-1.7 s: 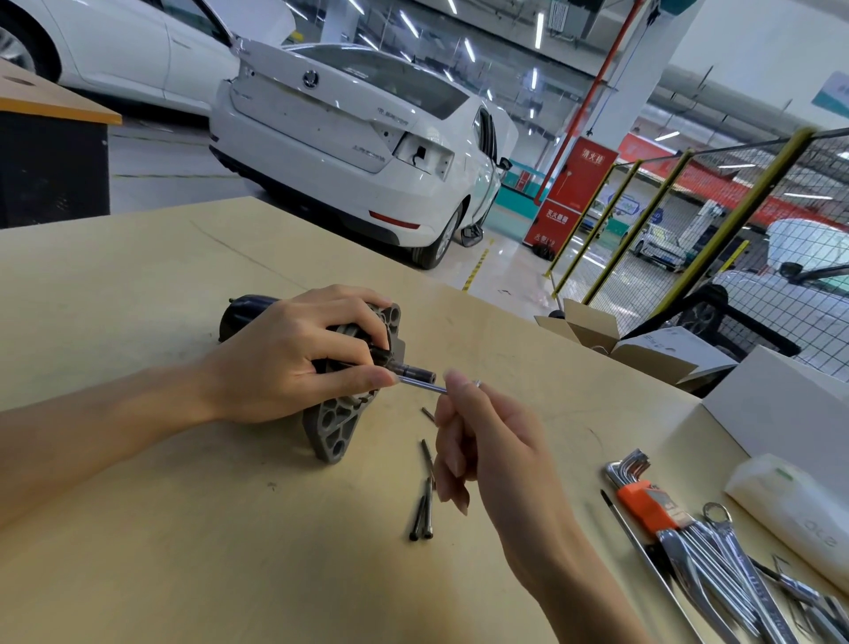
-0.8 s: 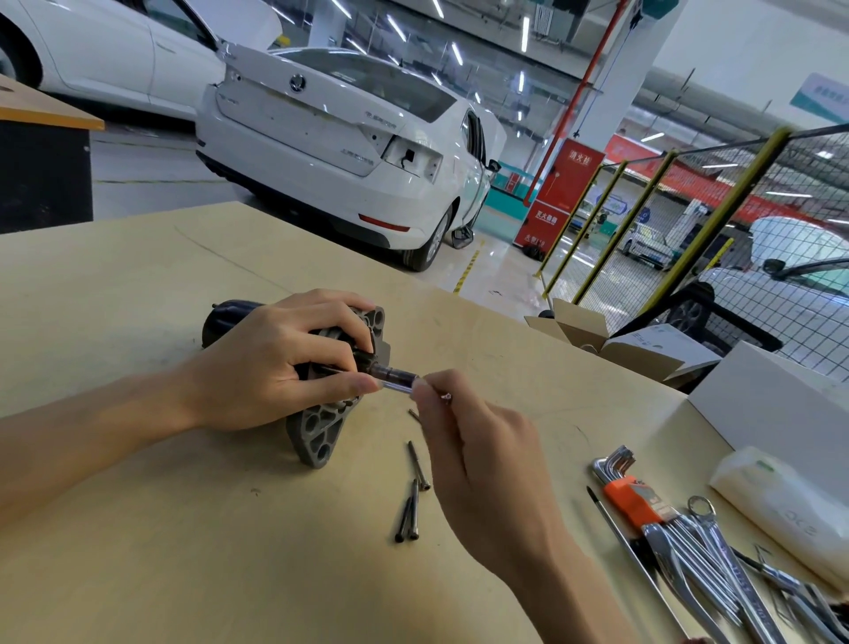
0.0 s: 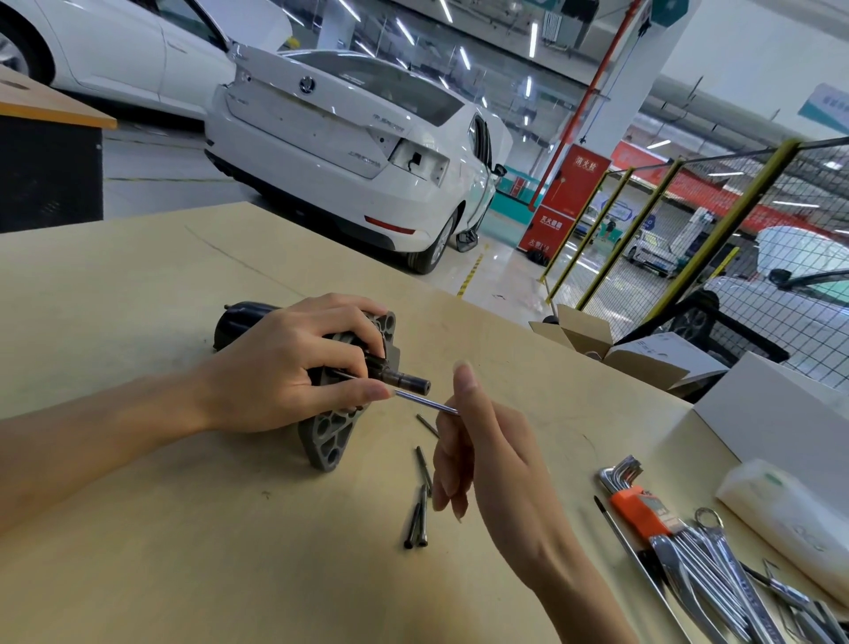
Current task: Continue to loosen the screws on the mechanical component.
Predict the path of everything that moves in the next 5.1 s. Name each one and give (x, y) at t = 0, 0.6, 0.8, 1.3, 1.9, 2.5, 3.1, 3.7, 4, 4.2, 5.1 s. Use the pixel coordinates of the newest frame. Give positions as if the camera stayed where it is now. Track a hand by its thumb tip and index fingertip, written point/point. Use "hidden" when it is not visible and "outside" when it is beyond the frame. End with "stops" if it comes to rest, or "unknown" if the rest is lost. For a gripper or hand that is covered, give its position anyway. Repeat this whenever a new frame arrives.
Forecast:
right hand: (462, 371)/(448, 466) (445, 383)/(446, 457) (437, 397)/(447, 462) (437, 412)/(423, 451) (435, 396)/(418, 427) (438, 391)/(404, 445) (434, 391)/(399, 445) (442, 384)/(412, 437) (470, 369)/(448, 460) (467, 371)/(472, 488) (455, 381)/(472, 485)

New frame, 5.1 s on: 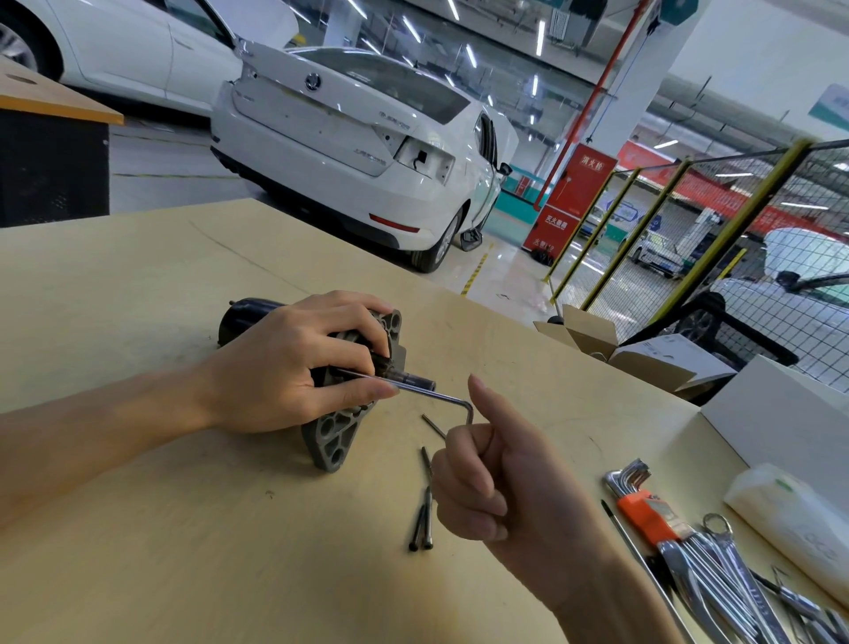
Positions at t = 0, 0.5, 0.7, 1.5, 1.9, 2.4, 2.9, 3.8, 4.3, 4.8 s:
right hand: (462, 381)/(480, 488) (455, 388)/(448, 486) (452, 387)/(442, 484) (450, 395)/(415, 467) (447, 402)/(410, 478) (440, 410)/(408, 468) (442, 394)/(415, 438) (449, 380)/(444, 455) (447, 418)/(428, 450) (445, 415)/(417, 452)

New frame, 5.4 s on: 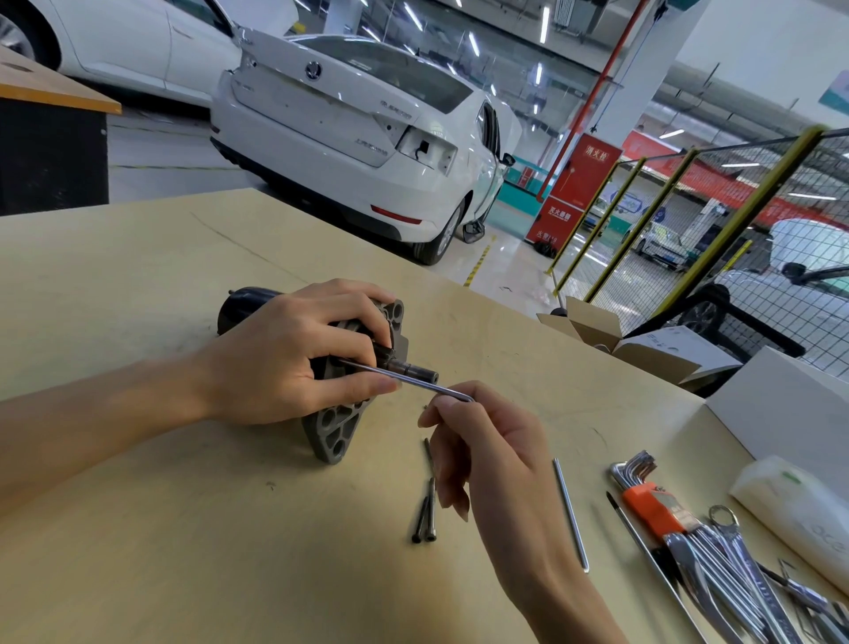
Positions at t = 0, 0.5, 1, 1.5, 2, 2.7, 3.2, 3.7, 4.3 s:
right hand: (439, 404)/(416, 444) (440, 394)/(415, 445) (433, 393)/(411, 445) (428, 397)/(408, 447) (423, 400)/(401, 451) (421, 399)/(400, 451) (414, 404)/(394, 455) stops

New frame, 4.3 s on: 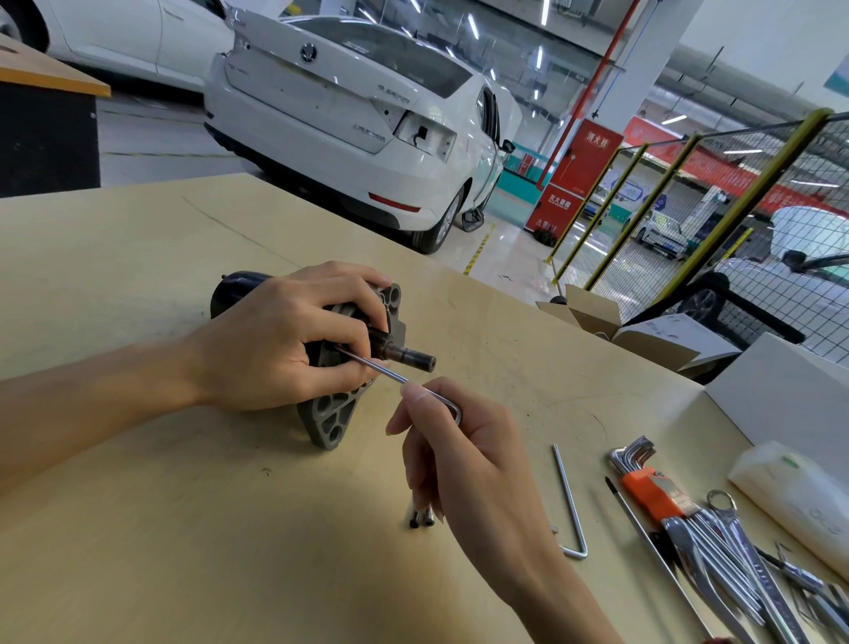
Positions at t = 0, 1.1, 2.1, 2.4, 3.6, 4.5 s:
right hand: (404, 389)/(386, 442) (398, 391)/(382, 445) (392, 397)/(376, 449) (393, 393)/(375, 447) (387, 394)/(372, 449) (386, 398)/(373, 447)

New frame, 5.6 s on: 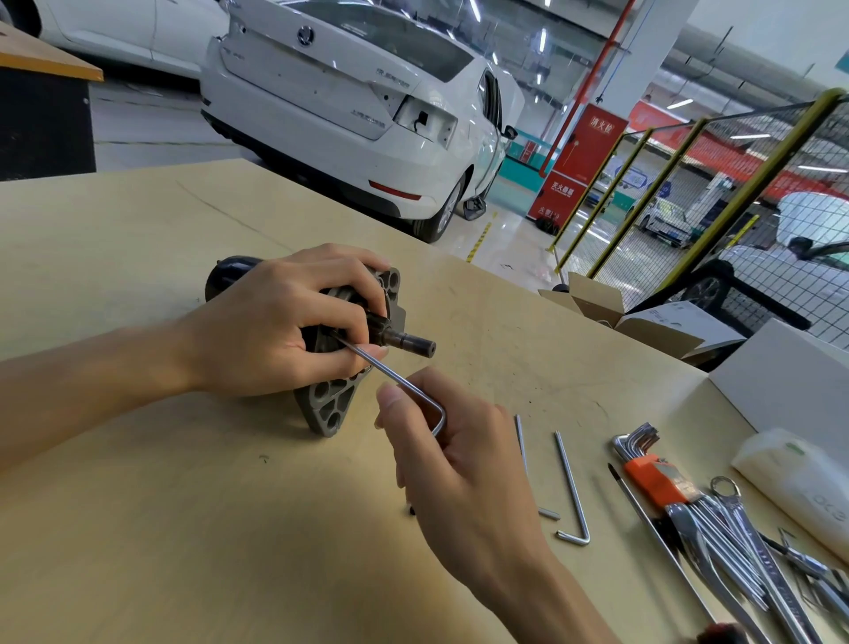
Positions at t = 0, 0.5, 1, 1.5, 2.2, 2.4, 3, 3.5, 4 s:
silver L-shaped hex key: (394, 376) (395, 374) (392, 375) (399, 356) (408, 344) (410, 340) (413, 352) (424, 332) (422, 342)
left hand: (374, 355)/(356, 358) (371, 354)/(356, 356) (376, 352)/(358, 357) (381, 356)/(363, 355) (380, 336)/(365, 354) (380, 336)/(372, 348) (380, 346)/(374, 350) (380, 331)/(375, 338) (379, 336)/(370, 344)
right hand: (383, 390)/(379, 431) (386, 383)/(393, 428) (378, 385)/(387, 433) (420, 360)/(408, 402) (445, 351)/(421, 392) (443, 345)/(423, 379) (451, 375)/(403, 373) (469, 359)/(451, 403) (465, 340)/(464, 405)

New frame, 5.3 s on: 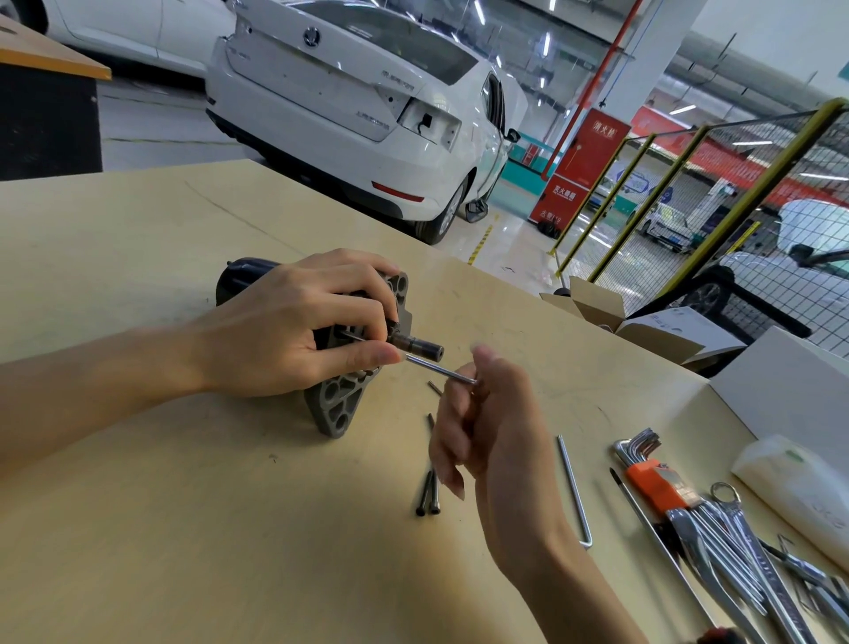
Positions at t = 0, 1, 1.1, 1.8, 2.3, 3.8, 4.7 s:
silver L-shaped hex key: (422, 361) (428, 353) (427, 353) (433, 350) (436, 337) (423, 368) (427, 355)
left hand: (392, 353)/(375, 354) (392, 348)/(377, 352) (392, 347)/(376, 353) (391, 339)/(380, 347) (391, 331)/(388, 339) (394, 353)/(373, 353) (394, 348)/(373, 358)
right hand: (471, 357)/(464, 427) (464, 397)/(424, 412) (466, 403)/(424, 410) (464, 377)/(424, 395) (488, 336)/(436, 419) (450, 365)/(424, 430) (467, 396)/(437, 412)

